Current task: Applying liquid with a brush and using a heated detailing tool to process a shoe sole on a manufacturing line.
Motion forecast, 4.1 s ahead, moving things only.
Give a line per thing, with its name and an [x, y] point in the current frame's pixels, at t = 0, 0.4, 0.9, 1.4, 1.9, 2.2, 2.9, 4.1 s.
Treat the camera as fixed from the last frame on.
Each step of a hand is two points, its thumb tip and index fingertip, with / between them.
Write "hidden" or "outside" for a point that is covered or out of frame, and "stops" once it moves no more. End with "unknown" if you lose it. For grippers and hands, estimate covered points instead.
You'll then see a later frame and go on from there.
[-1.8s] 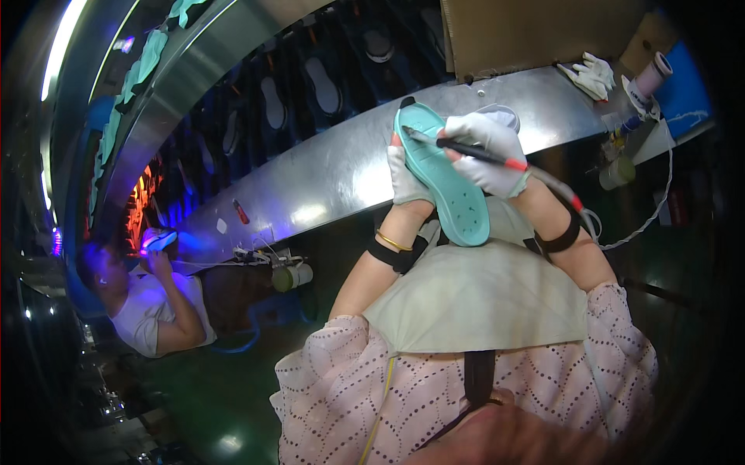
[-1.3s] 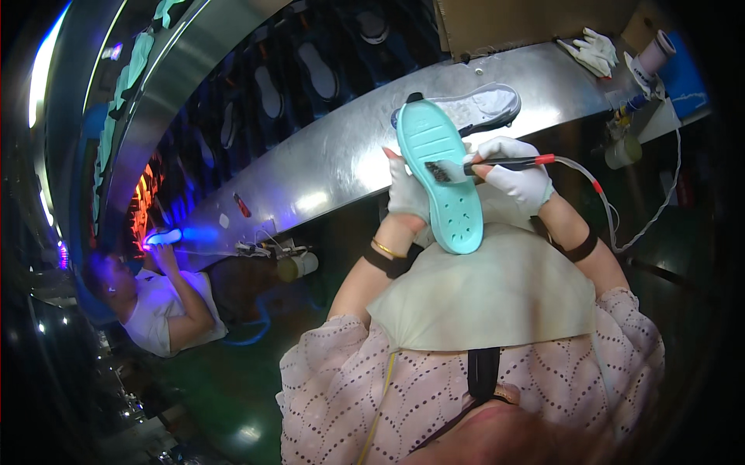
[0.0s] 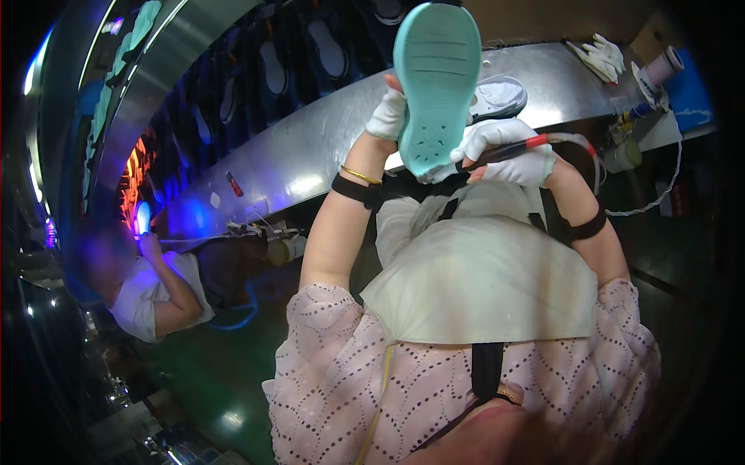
mint green shoe sole: [435, 93] [440, 104] [435, 105] [414, 119] [451, 131] [438, 123] [411, 93] [407, 76]
black and red brush with feed tube: [495, 155] [495, 146] [503, 125] [503, 94] [500, 113] [507, 144] [478, 111] [467, 150]
left hand: [381, 77]/[461, 80] [417, 63]/[453, 81] [423, 61]/[447, 82] [382, 92]/[428, 89] [405, 103]/[444, 97] [391, 99]/[443, 86] [363, 104]/[414, 80] [354, 91]/[421, 73]
right hand: [475, 178]/[475, 163] [475, 165]/[481, 159] [489, 137]/[492, 133] [487, 93]/[488, 84] [480, 109]/[481, 99] [481, 147]/[481, 139] [460, 112]/[461, 110] [446, 151]/[446, 145]

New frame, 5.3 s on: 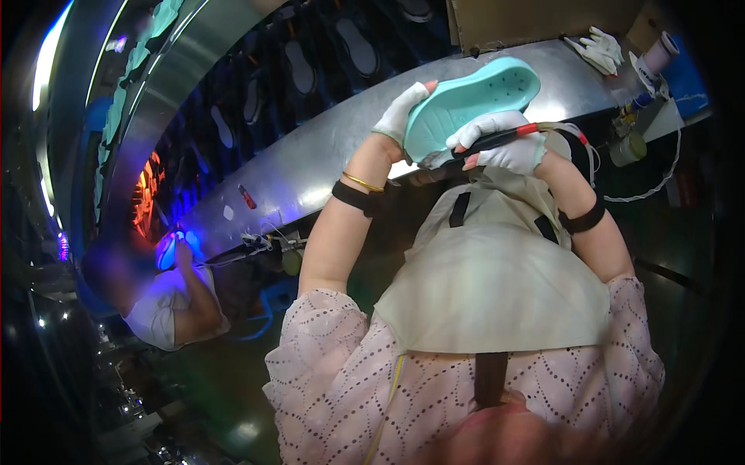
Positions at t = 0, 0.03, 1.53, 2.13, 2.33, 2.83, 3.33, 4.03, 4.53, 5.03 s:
mint green shoe sole: [468, 105] [467, 107] [416, 80] [401, 102] [400, 96] outside outside outside hidden hidden
mint green shoe sole: hidden hidden hidden [161, 10] [161, 10] [161, 10] [161, 10] [332, 164] [442, 167] [428, 160]
black and red brush with feed tube: [483, 143] [486, 142] [472, 124] [479, 101] [488, 111] [550, 73] [538, 96] [518, 101] [487, 94] [461, 145]
left hand: [425, 79]/[446, 84] [426, 82]/[445, 87] [377, 101]/[416, 79] [370, 114]/[406, 96] [367, 106]/[400, 89] [296, 2]/outside outside [264, 64]/[270, 80] [367, 109]/[436, 94] [361, 105]/[423, 98]
right hand: [470, 163]/[468, 146] [474, 164]/[471, 146] [445, 121]/[445, 116] [470, 108]/[465, 95] [474, 123]/[471, 107] [522, 78]/[525, 61] [506, 101]/[506, 81] [505, 107]/[499, 97] [465, 100]/[464, 83] [444, 147]/[441, 133]

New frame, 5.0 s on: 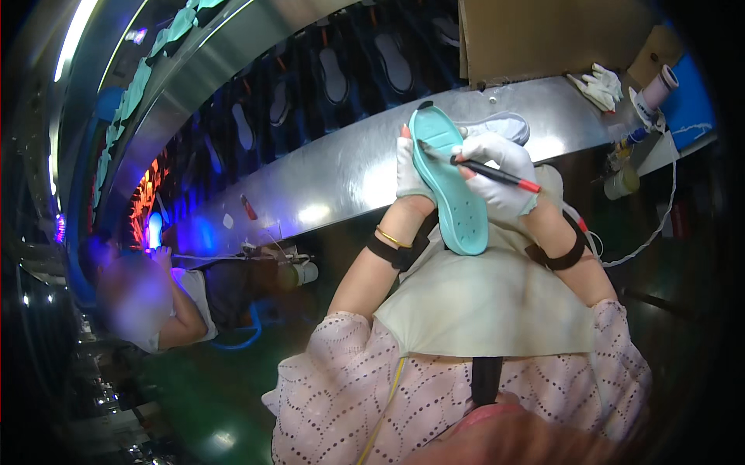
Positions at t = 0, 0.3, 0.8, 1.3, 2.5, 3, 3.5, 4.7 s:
mint green shoe sole: [448, 180] [447, 197] [433, 169] [411, 133] [444, 143] [410, 109] [444, 165] [424, 140]
black and red brush with feed tube: [483, 170] [494, 194] [506, 195] [502, 187] [500, 170] [514, 138] [507, 116] [480, 174]
left hand: [396, 125]/[450, 124] [398, 138]/[458, 138] [398, 159]/[460, 151] [364, 139]/[439, 114] [435, 103]/[456, 125] [369, 84]/[408, 84] [418, 143]/[457, 137] [383, 124]/[427, 112]
right hand: [468, 170]/[467, 158] [478, 197]/[476, 189] [485, 198]/[486, 193] [477, 188]/[481, 185] [482, 184]/[486, 179] [499, 153]/[502, 142] [481, 113]/[485, 107] [463, 179]/[462, 175]

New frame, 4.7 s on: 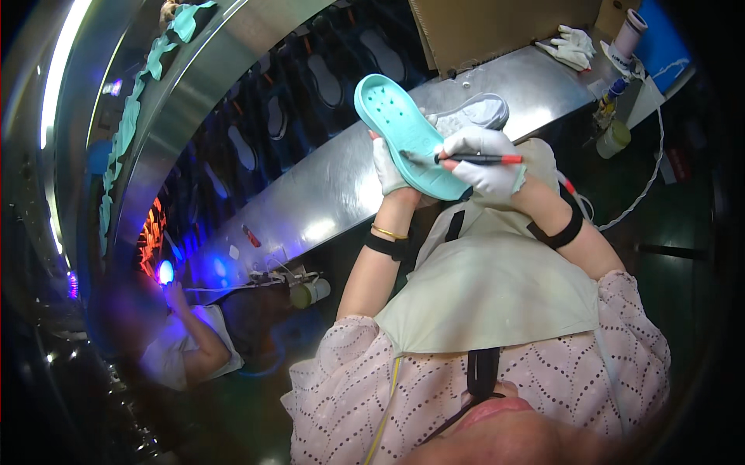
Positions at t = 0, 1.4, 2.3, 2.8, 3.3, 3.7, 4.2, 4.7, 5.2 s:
mint green shoe sole: [410, 137] [416, 112] [408, 93] [430, 91] [447, 121] [432, 118] [418, 108] [412, 132] [397, 129]
black and red brush with feed tube: [466, 158] [478, 128] [486, 169] [485, 141] [478, 141] [480, 122] [467, 124] [480, 54] [466, 106]
left hand: [368, 129]/[406, 110] [374, 134]/[417, 108] [364, 106]/[414, 86] [377, 94]/[427, 89] [412, 101]/[441, 112] [391, 97]/[431, 103] [372, 119]/[413, 105] [367, 139]/[425, 123] [354, 139]/[400, 123]
right hand: [450, 166]/[449, 163] [455, 136]/[456, 131] [461, 167]/[463, 168] [463, 146]/[460, 143] [465, 170]/[455, 154] [466, 143]/[459, 129] [440, 130]/[439, 126] [456, 62]/[458, 56] [456, 115]/[452, 105]

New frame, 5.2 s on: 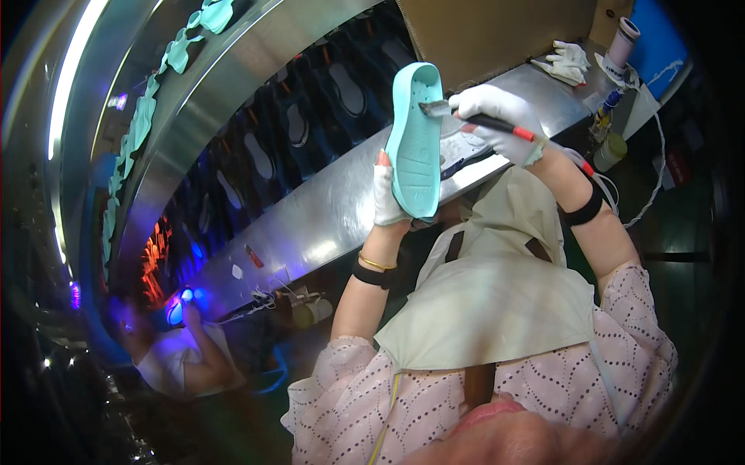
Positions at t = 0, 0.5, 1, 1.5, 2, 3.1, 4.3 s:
mint green shoe sole: [416, 142] [405, 128] [397, 132] [339, 24] [205, 20] hidden hidden
mint green shoe sole: hidden hidden [159, 44] [159, 44] [159, 44] [431, 223] [432, 218]
black and red brush with feed tube: [480, 120] [476, 146] [466, 149] [520, 101] [500, 119] [478, 153] [481, 207]
left hand: [377, 150]/[417, 136] [367, 144]/[411, 129] [355, 150]/[394, 130] [276, 34]/[345, 12] [224, 22]/[220, 25] [373, 171]/[419, 154] [384, 198]/[440, 188]
right hand: [470, 128]/[467, 119] [457, 146]/[458, 155] [452, 156]/[447, 143] [493, 109]/[493, 93] [485, 125]/[479, 111] [463, 159]/[458, 144] [467, 214]/[463, 207]

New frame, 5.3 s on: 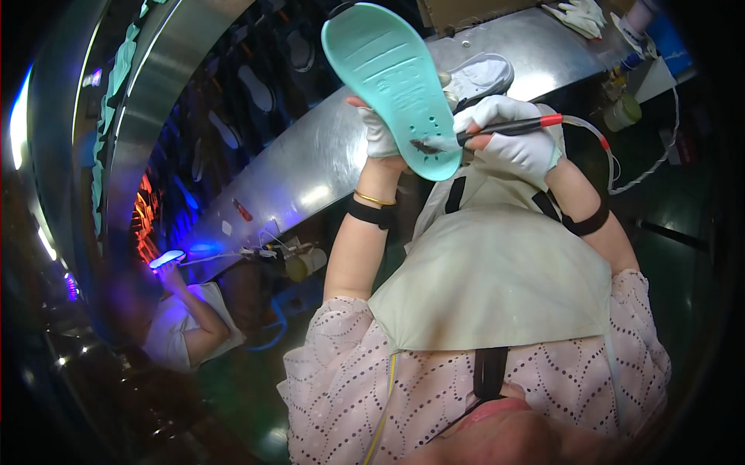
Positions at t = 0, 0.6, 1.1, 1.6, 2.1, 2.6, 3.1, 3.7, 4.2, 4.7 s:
mint green shoe sole: [393, 91] [421, 101] [421, 104] [388, 114] [444, 124] [414, 103] [409, 94] [428, 60] [432, 54] [461, 84]
black and red brush with feed tube: [491, 131] [483, 141] [486, 111] [491, 84] [485, 101] [481, 132] [496, 119] [498, 137] [503, 144] [492, 122]
left hand: [330, 102]/[418, 66] [390, 69]/[435, 79] [400, 63]/[430, 81] [338, 89]/[396, 78] [397, 103]/[438, 88] [362, 95]/[406, 70] [353, 86]/[399, 61] [370, 83]/[430, 57] [374, 62]/[435, 47] [407, 64]/[439, 70]
right hand: [470, 145]/[469, 132] [467, 163]/[468, 157] [472, 130]/[475, 124] [478, 93]/[474, 79] [456, 107]/[457, 97] [463, 140]/[464, 131] [470, 125]/[469, 122] [472, 144]/[475, 136] [476, 149]/[478, 139] [482, 149]/[474, 129]

